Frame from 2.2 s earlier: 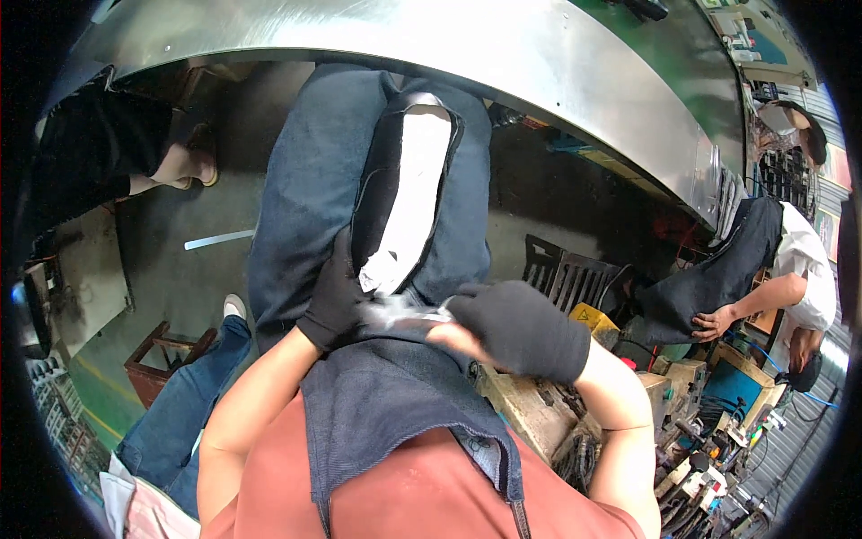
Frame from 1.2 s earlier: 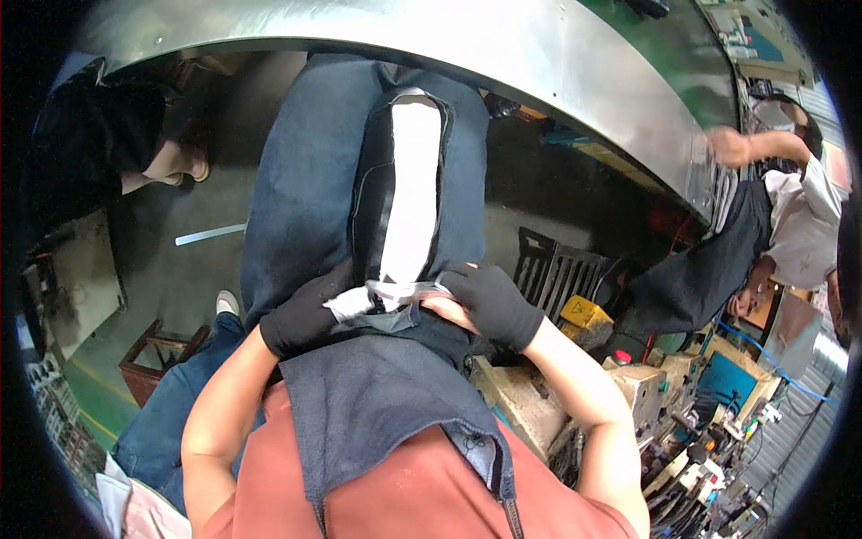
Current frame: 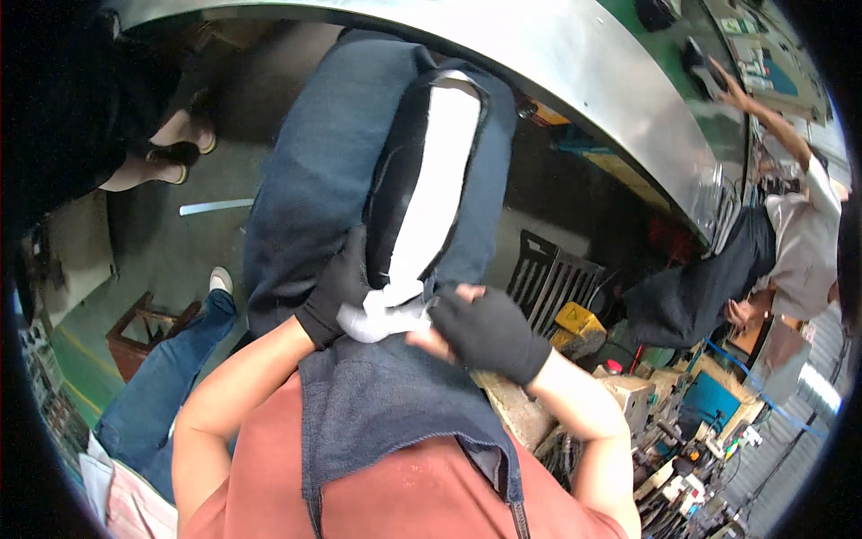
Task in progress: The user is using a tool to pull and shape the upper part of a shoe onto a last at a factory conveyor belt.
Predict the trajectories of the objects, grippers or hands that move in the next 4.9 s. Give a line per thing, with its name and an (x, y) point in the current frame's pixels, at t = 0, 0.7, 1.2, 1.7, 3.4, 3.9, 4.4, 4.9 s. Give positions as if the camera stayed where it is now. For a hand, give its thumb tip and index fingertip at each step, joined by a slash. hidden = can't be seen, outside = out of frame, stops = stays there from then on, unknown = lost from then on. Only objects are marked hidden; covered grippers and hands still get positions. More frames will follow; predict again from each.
metal lasting pliers: (391, 321) (447, 297) (427, 239) (459, 223) (458, 207) (424, 172) (509, 229) (570, 235)
black shoe on last with white insole: (427, 186) (310, 158) (454, 156) (447, 145) (430, 156) (422, 158) (428, 159) (441, 184)
left hand: (415, 296)/(385, 226) (286, 171)/(273, 54) (410, 248)/(382, 177) (395, 175)/(381, 131) (417, 177)/(423, 142) (414, 211)/(412, 159) (389, 274)/(357, 188) (428, 166)/(411, 84)
right hand: (409, 352)/(439, 328) (466, 325)/(469, 319) (455, 265)/(475, 265) (481, 246)/(504, 250) (473, 241)/(484, 250) (455, 209)/(469, 209) (511, 245)/(471, 260) (558, 270)/(519, 281)

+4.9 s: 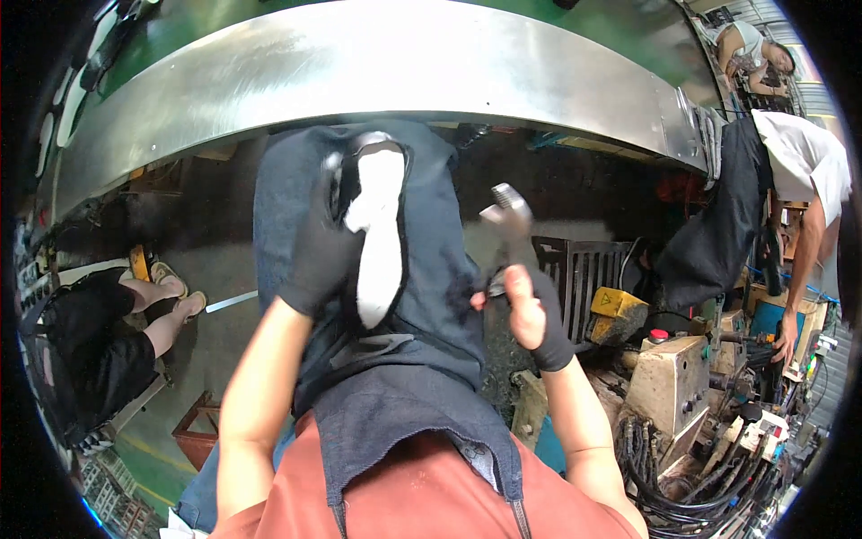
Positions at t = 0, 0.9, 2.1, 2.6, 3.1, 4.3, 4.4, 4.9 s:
metal lasting pliers: (512, 229) (436, 237) (450, 263) (429, 193) (422, 193) (376, 272) (362, 238) (357, 233)
black shoe on last with white insole: (379, 232) (377, 231) (367, 166) outside stops
black shoe on last with white insole: hidden hidden outside outside outside (331, 232) (338, 232) (338, 224)
left hand: (370, 220)/(334, 162) (371, 217)/(336, 183) (379, 108)/(387, 101) (464, 30)/(475, 18) outside (253, 147)/(331, 154) (252, 160)/(340, 161) (273, 156)/(355, 166)
right hand: (509, 265)/(484, 288) (454, 250)/(486, 264) (462, 270)/(429, 299) (441, 187)/(414, 211) (433, 196)/(419, 193) (393, 290)/(363, 301) (381, 264)/(345, 276) (358, 266)/(359, 287)

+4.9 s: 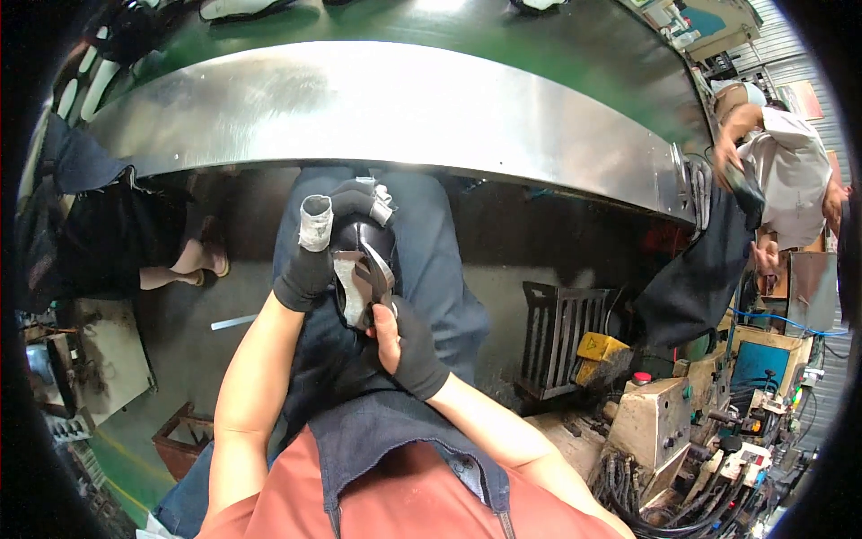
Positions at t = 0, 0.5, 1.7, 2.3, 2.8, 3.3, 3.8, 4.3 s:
metal lasting pliers: (374, 275) (389, 314) (404, 333) (411, 451) (427, 291) (427, 290) (430, 295) (387, 302)
black shoe on last with white insole: (361, 267) (365, 295) (380, 290) (374, 375) (381, 272) (396, 275) (407, 267) (395, 260)
left hand: (315, 200)/(381, 215) (334, 270)/(386, 262) (399, 286)/(400, 263) (347, 321)/(335, 295) (334, 264)/(364, 252) (401, 310)/(357, 263) (387, 275)/(363, 235) (393, 333)/(363, 283)
right hand: (375, 306)/(372, 324) (383, 345)/(382, 341) (391, 357)/(392, 354) (411, 430)/(414, 405) (410, 333)/(412, 349) (438, 304)/(449, 311) (447, 299)/(457, 328) (412, 325)/(430, 311)

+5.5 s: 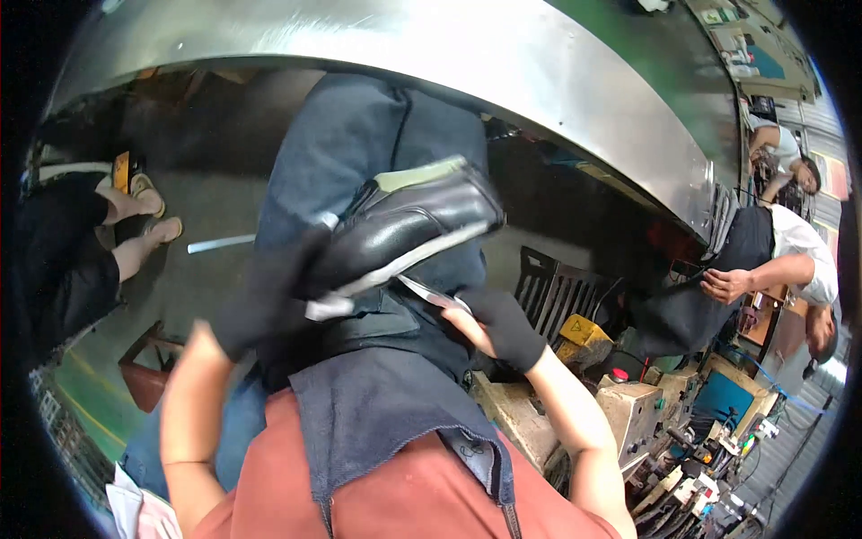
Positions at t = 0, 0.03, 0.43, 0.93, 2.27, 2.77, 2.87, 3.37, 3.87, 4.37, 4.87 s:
metal lasting pliers: (431, 294) (438, 301) (467, 276) (417, 247) (433, 241) (427, 224) (418, 225) (385, 315) (479, 236) (465, 278) (473, 204)
black shoe on last with white insole: (404, 232) (393, 237) (419, 194) (411, 180) (396, 165) (412, 190) (415, 191) (410, 186) (417, 198) (391, 204) outside
left hand: (350, 305)/(330, 227) (331, 296)/(315, 214) (396, 245)/(365, 189) (387, 268)/(365, 206) (386, 216)/(349, 167) (369, 154)/(413, 171) (372, 156)/(417, 175) (414, 224)/(390, 154) (414, 189)/(409, 157) (396, 256)/(378, 183) outside
right hand: (445, 309)/(450, 303) (452, 317)/(458, 313) (474, 306)/(472, 321) (439, 256)/(465, 241) (448, 278)/(478, 273) (444, 244)/(438, 256) (435, 235)/(420, 267) (437, 327)/(463, 294) (488, 270)/(476, 292) (465, 296)/(432, 318) (483, 211)/(456, 228)

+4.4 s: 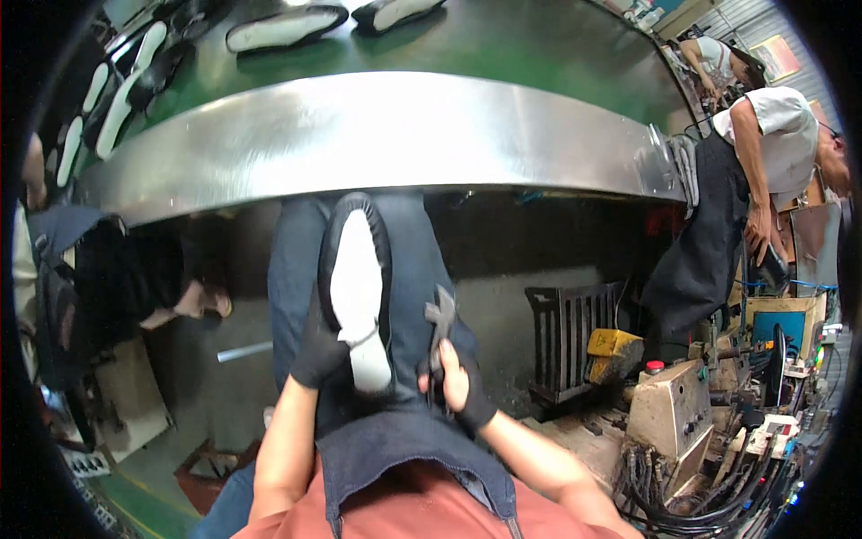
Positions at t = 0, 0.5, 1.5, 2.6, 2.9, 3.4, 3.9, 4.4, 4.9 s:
metal lasting pliers: (439, 330) (430, 268) (442, 289) (370, 302) (370, 331) (386, 404) (411, 476) (382, 386) (396, 282)
black shoe on last with white insole: (357, 290) (461, 30) (474, 12) (474, 12) hidden hidden hidden hidden hidden
black shoe on last with white insole: (399, 12) (399, 12) (310, 166) (351, 298) (333, 308) (354, 348) (370, 403) (359, 329) (372, 302)
left hand: (372, 328)/(341, 276) (430, 64)/(434, 45) (256, 216)/(242, 194) (302, 247)/(350, 241) (267, 286)/(347, 263) (266, 325)/(371, 300) (324, 344)/(368, 366) (297, 283)/(351, 278) (365, 324)/(336, 288)
right hand: (442, 344)/(424, 372) (438, 271)/(425, 293) (444, 302)/(427, 298) (369, 338)/(374, 358) (372, 357)/(378, 366) (396, 418)/(384, 401) (414, 470)/(410, 438) (393, 423)/(395, 412) (404, 281)/(397, 304)

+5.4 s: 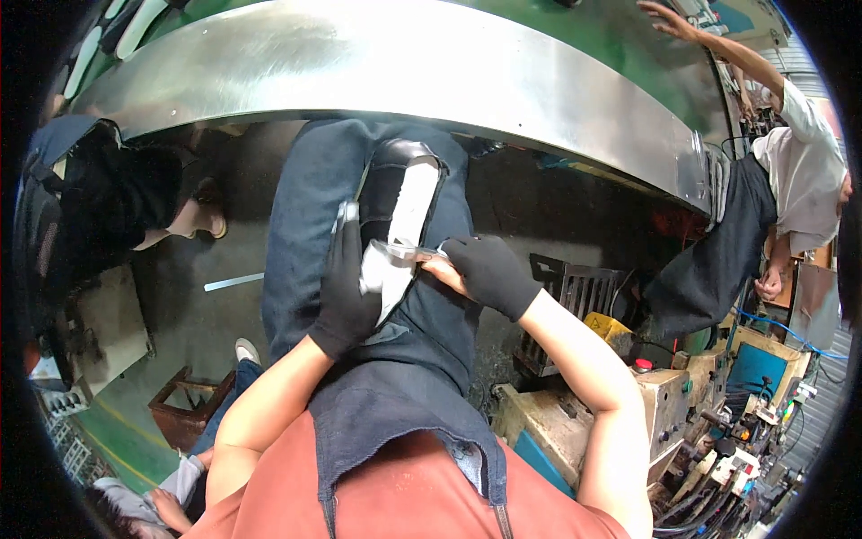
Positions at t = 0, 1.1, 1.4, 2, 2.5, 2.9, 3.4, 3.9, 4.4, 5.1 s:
metal lasting pliers: (411, 253) (421, 313) (376, 340) (450, 319) (447, 293) (396, 274) (428, 262) (419, 250) (419, 240) (418, 273)
black shoe on last with white insole: (401, 222) (405, 229) (403, 233) (381, 254) (398, 209) (400, 202) (414, 191) (395, 205) (404, 202) (403, 206)
left hand: (392, 258)/(360, 211) (392, 296)/(366, 257) (396, 326)/(359, 257) (314, 325)/(302, 246) (378, 262)/(349, 212) (394, 280)/(357, 225) (386, 242)/(360, 201) (354, 182)/(392, 186) (363, 205)/(388, 202) (402, 289)/(352, 222)
right hand: (433, 269)/(452, 264) (433, 338)/(446, 331) (399, 362)/(427, 340) (461, 339)/(473, 332) (464, 322)/(466, 328) (415, 289)/(444, 281) (449, 282)/(476, 272) (439, 268)/(441, 283) (444, 267)/(464, 258) (443, 292)/(456, 291)

